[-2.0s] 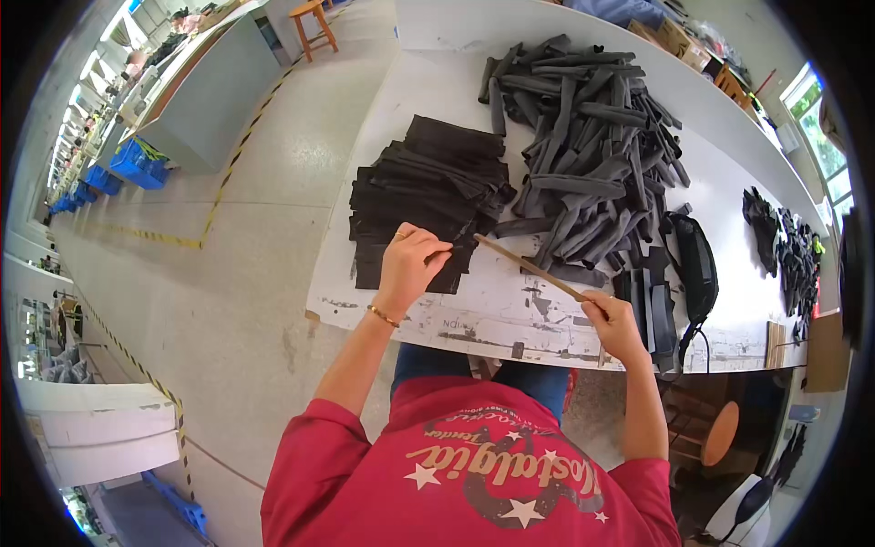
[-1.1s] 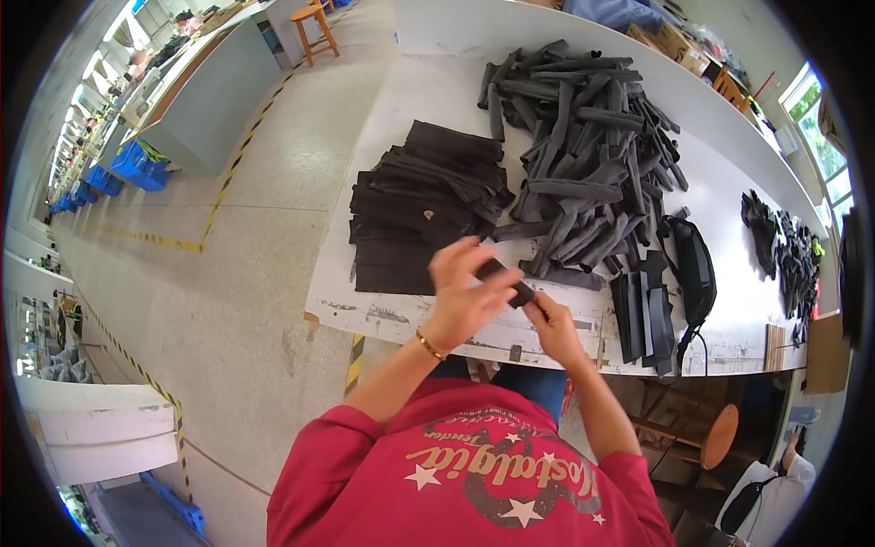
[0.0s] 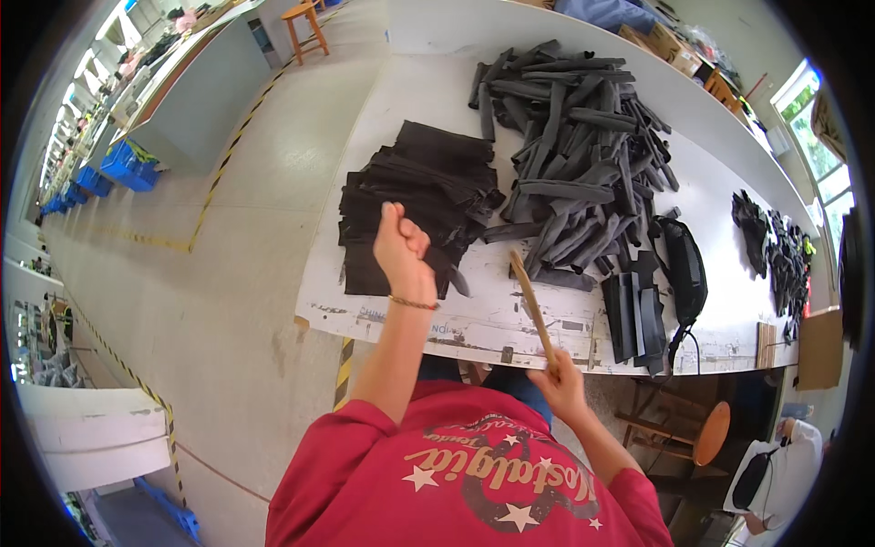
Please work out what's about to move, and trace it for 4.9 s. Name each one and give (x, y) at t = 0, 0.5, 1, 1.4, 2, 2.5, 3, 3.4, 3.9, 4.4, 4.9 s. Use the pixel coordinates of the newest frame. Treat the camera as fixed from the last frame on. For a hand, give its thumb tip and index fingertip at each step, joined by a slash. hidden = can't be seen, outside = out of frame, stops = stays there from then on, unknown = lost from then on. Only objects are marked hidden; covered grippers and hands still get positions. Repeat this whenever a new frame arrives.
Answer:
wooden stick: (533, 308) (476, 237) (596, 167) (536, 183) (541, 241) (509, 284) (441, 265) (461, 321) (474, 317) (493, 317) (476, 333)
dark gray fabric tube: (435, 263) (499, 292) (552, 277) (516, 293) (579, 227) stops
dark gray fabric tube: hidden hidden hidden hidden (401, 257) (416, 267) (446, 275) (432, 279) (445, 269) (475, 273) (442, 264)
left hand: (388, 205)/(402, 209) (523, 295)/(523, 295) (500, 307)/(501, 310) (507, 253)/(514, 263) (431, 254)/(429, 248) (449, 265)/(450, 261) (443, 262)/(457, 261) (412, 238)/(428, 243) (445, 250)/(461, 255) (474, 256)/(493, 260) (432, 237)/(448, 243)
right hand: (533, 371)/(540, 358) (521, 289)/(517, 284) (578, 242)/(570, 251) (540, 267)/(537, 276) (588, 285)/(586, 275) (555, 306)/(552, 292) (476, 323)/(477, 307) (502, 376)/(501, 369) (508, 367)/(503, 367) (519, 368)/(512, 374) (510, 393)/(506, 398)

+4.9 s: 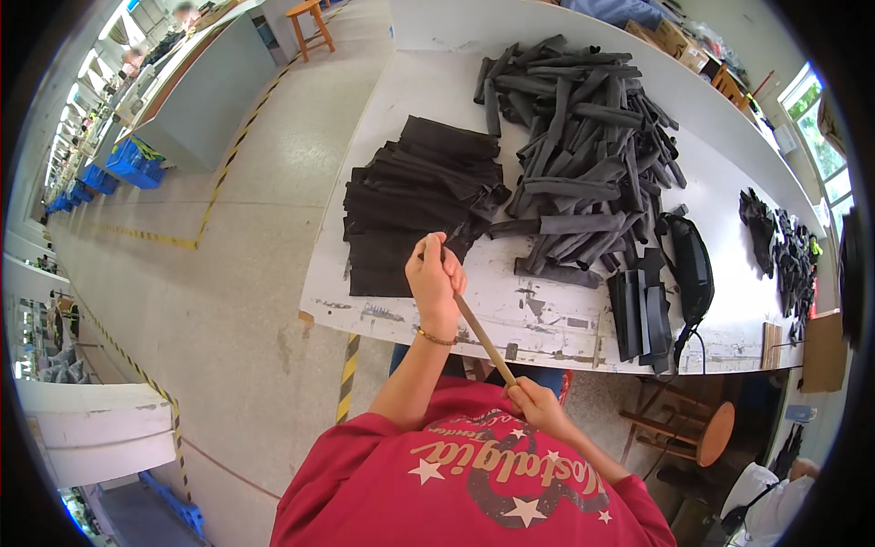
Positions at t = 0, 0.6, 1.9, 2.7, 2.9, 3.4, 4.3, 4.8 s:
wooden stick: (479, 330) (518, 216) (551, 162) (684, 148) (607, 168) (515, 300) (462, 312) (499, 329)
dark gray fabric tube: (444, 260) (491, 292) (528, 283) (628, 182) (608, 168) stops
dark gray fabric tube: hidden hidden hidden hidden (402, 281) (410, 284) (446, 290) (420, 267)
left hand: (434, 233)/(450, 239) (446, 240)/(463, 248) (530, 266)/(527, 256) (503, 329)/(503, 333) (435, 276)/(431, 273) (433, 280)/(435, 276) (429, 253)/(442, 259) (372, 229)/(389, 236)
right hand: (512, 390)/(509, 395) (512, 302)/(517, 289) (548, 251)/(546, 257) (651, 183)/(651, 184) (611, 234)/(609, 228) (576, 322)/(573, 313) (490, 357)/(489, 355) (551, 385)/(549, 391)

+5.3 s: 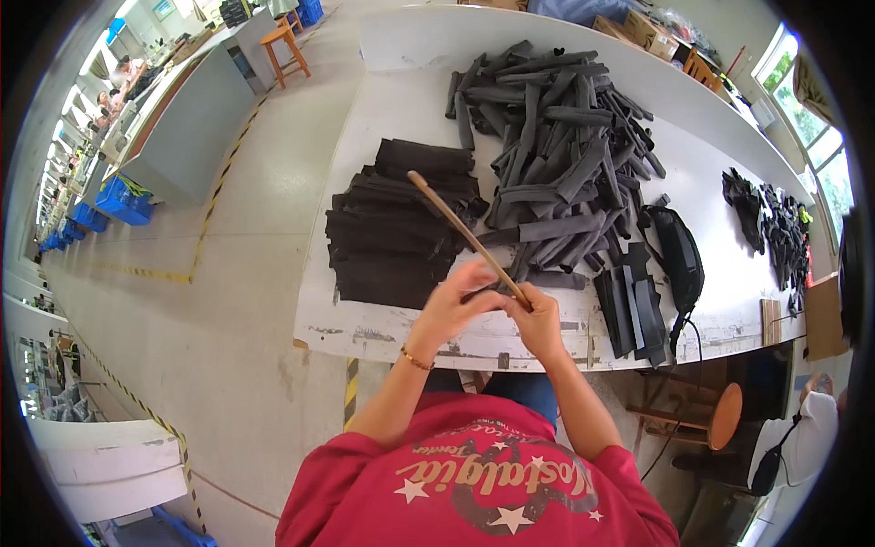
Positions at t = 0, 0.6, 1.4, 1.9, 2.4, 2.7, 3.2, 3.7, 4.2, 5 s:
wooden stick: (472, 238) (541, 176) (599, 157) (605, 151) (510, 288) (500, 297) (424, 290) (444, 285) stops
dark gray fabric tube: (489, 286) (534, 292) (545, 277) (578, 213) (578, 213) (578, 213) (578, 213) hidden hidden hidden
dark gray fabric tube: hidden hidden hidden (391, 273) (391, 271) (389, 278) (428, 294) (438, 277) (446, 275) (446, 287)
left hand: (482, 277)/(484, 265) (506, 271)/(510, 264) (523, 321)/(521, 343) (408, 263)/(404, 254) (415, 268)/(414, 263) (416, 278)/(417, 272) (417, 276)/(419, 262) (437, 271)/(448, 266) (438, 277)/(456, 270) (423, 249)/(437, 241)
right hand: (500, 295)/(509, 302) (551, 260)/(556, 276) (580, 227)/(574, 243) (610, 214)/(606, 212) (566, 315)/(563, 309) (559, 319)/(556, 312) (473, 333)/(471, 328) (475, 343)/(475, 336) (474, 337)/(475, 331) (477, 336)/(474, 326)

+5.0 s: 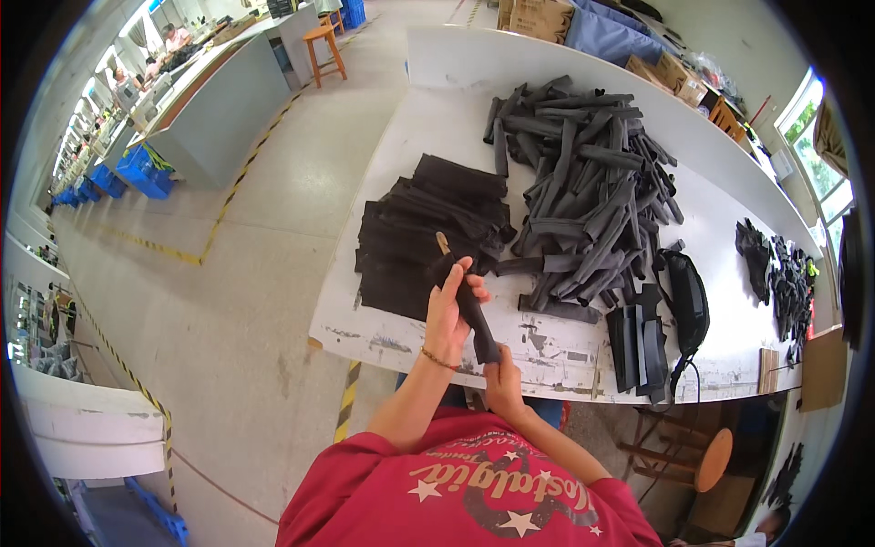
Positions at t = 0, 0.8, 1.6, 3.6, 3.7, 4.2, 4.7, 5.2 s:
wooden stick: (468, 301) (488, 354) (535, 231) (529, 318) (521, 319) (484, 316) (500, 316) (466, 296)
dark gray fabric tube: (469, 306) (468, 329) (510, 305) hidden hidden hidden hidden hidden
dark gray fabric tube: hidden hidden hidden (427, 289) (426, 298) (418, 305) (415, 298) (475, 305)
left hand: (454, 267)/(467, 262) (463, 306)/(479, 305) (469, 281)/(478, 291) (462, 301)/(463, 293) (474, 308)/(476, 301) (412, 298)/(397, 282) (424, 289)/(422, 285) (488, 323)/(488, 312)
right hand: (491, 357)/(489, 347) (514, 396)/(512, 402) (517, 309)/(524, 309) (585, 346)/(581, 336) (576, 347)/(570, 335) (535, 346)/(530, 334) (549, 345)/(544, 334) (507, 345)/(502, 325)

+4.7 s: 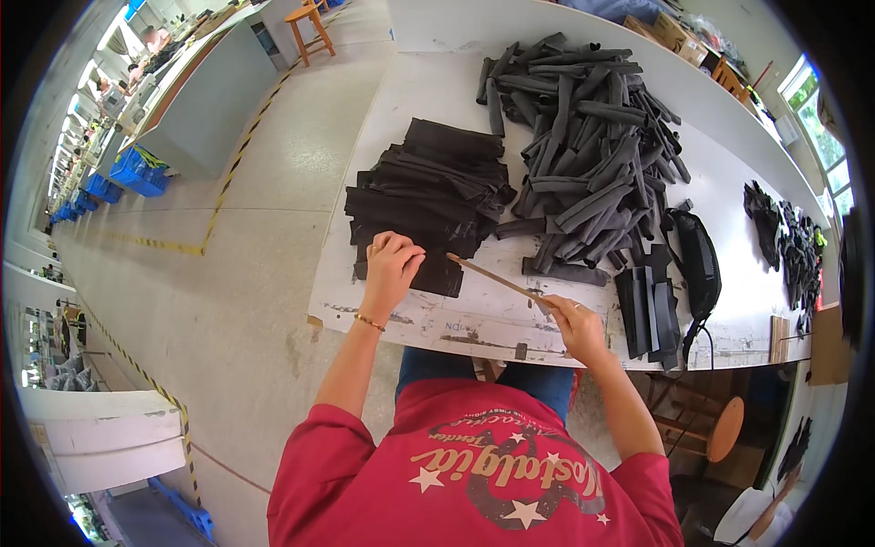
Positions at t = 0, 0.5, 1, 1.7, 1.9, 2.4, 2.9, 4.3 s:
wooden stick: (503, 282) (466, 263) (470, 290) (530, 343) (534, 254) (611, 159) (585, 186) (559, 213)
dark gray fabric tube: (413, 268) (475, 271) (465, 279) (454, 272) (488, 286) (558, 274) (533, 282) hidden
left hand: (421, 258)/(419, 254) (489, 290)/(488, 278) (448, 244)/(460, 247) (424, 226)/(437, 229) (441, 237)/(454, 241) (542, 322)/(542, 328) (533, 261)/(537, 259) (413, 217)/(409, 216)
right hand: (556, 311)/(550, 299) (512, 312)/(505, 292) (496, 337)/(497, 331) (571, 393)/(574, 385) (529, 319)/(537, 304) (583, 233)/(578, 240) (555, 260)/(550, 269) (580, 273)/(577, 271)

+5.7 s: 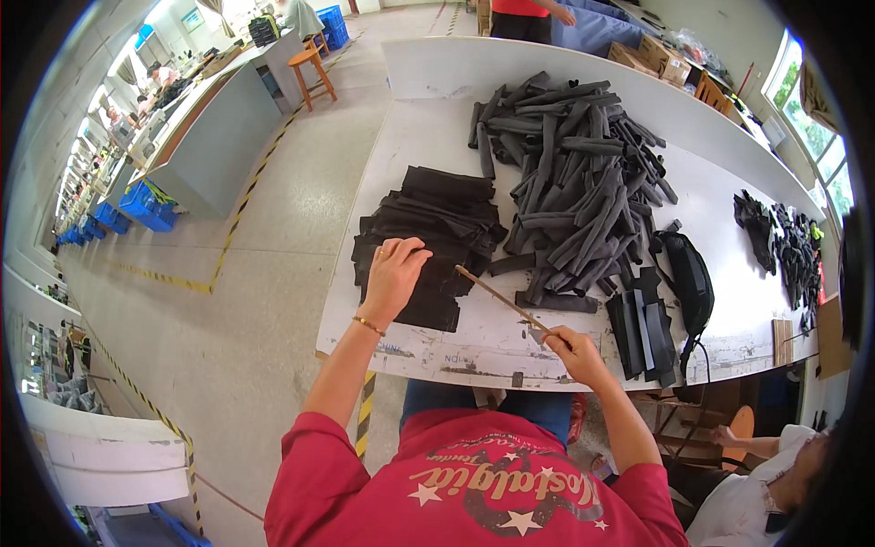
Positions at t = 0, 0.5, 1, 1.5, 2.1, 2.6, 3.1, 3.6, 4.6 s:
wooden stick: (507, 302) (479, 293) (468, 327) (475, 334) (499, 347) (543, 223) (645, 182) (571, 184) (583, 201)
dark gray fabric tube: (417, 269) (485, 300) (457, 306) (470, 302) (435, 277) (500, 301) (572, 305) (542, 303) (538, 308)
left hand: (423, 263)/(429, 255) (484, 309)/(487, 300) (447, 273)/(459, 280) (464, 261)/(474, 276) (390, 233)/(413, 242) (466, 261)/(477, 265) (546, 353)/(548, 374) (545, 285)/(545, 286) (537, 326)/(541, 337)
right hand: (550, 341)/(547, 338) (518, 340)/(510, 318) (493, 378)/(491, 382) (487, 393)/(485, 400) (546, 405)/(547, 408) (527, 303)/(525, 299) (603, 255)/(597, 260) (569, 275)/(564, 283) (555, 273)/(556, 280)

